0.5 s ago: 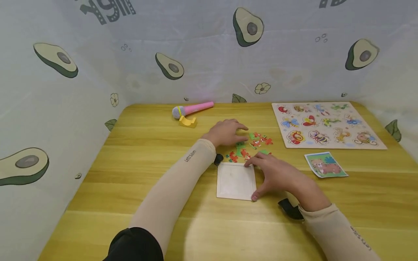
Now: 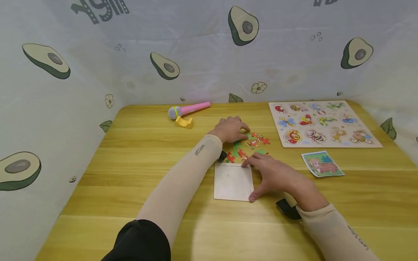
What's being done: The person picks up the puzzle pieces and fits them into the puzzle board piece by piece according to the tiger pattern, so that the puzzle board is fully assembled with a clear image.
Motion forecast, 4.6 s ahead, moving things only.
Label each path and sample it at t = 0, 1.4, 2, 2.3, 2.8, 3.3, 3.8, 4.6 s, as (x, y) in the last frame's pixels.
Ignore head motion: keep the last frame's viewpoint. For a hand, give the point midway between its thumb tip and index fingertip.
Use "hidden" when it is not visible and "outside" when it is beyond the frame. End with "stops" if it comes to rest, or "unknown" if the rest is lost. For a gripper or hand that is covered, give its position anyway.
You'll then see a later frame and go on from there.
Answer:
green corner puzzle piece with orange tiger ear: (252, 136) (227, 140) (220, 166) (225, 174) (226, 175) (225, 178) (225, 176) (225, 174)
left hand: (258, 135) (238, 133) (233, 160) (236, 170) (238, 171) (239, 177) (238, 174) (223, 142)

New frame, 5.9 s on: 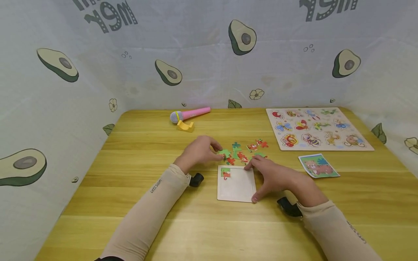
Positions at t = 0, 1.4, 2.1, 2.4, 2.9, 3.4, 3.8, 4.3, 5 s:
light green edge puzzle piece: (225, 154) (235, 172) stops
left hand: (230, 156) (241, 174) (242, 173) (240, 169) (240, 169) (240, 170) (236, 170) (231, 173) (230, 174)

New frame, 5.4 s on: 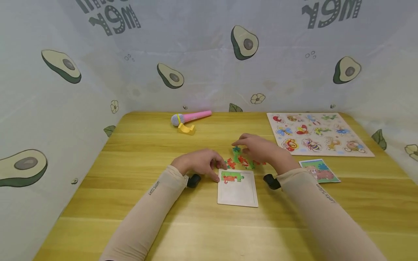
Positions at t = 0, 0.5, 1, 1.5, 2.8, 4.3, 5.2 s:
green corner puzzle piece with blue leaves: (236, 150) (238, 150) (239, 150) (244, 149) (252, 169) (247, 176) (246, 177)
right hand: (246, 150) (246, 152) (245, 153) (249, 152) (260, 170) (256, 176) (254, 178)

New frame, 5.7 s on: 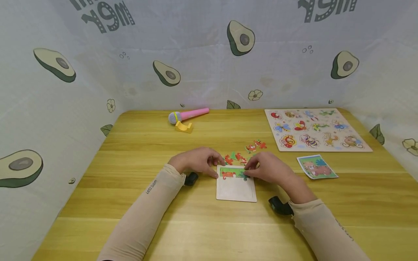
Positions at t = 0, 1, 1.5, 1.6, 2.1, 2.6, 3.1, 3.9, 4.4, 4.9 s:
puzzle piece with tiger face: (251, 148) (251, 148) (251, 148) (251, 148) (251, 148) (247, 145) (238, 146) (227, 182) stops
left hand: (230, 173) (230, 173) (246, 151) (249, 149) (256, 150) (251, 146) (242, 144) (233, 179) (232, 181) (235, 184)

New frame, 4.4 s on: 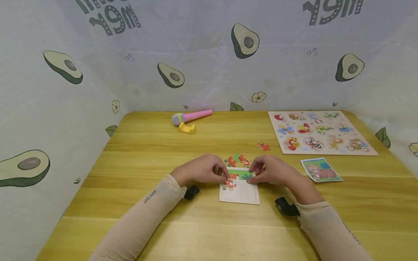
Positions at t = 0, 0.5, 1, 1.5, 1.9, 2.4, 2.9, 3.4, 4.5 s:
left hand: (235, 183) (239, 186) (238, 186) (237, 186) (237, 186) (233, 177) stops
right hand: (258, 178) (258, 178) (257, 178) (258, 179) (258, 179) (274, 161) (273, 145) (270, 146) (271, 151)

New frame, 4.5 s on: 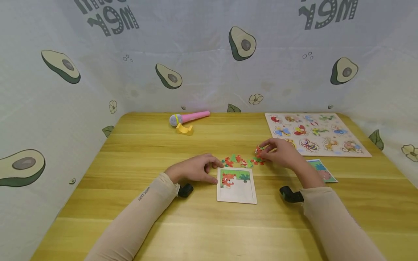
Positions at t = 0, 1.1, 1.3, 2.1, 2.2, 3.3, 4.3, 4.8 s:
orange center puzzle piece with tiger body: (259, 152) (237, 181) stops
right hand: (268, 152) (247, 181) (245, 182) (243, 184) stops

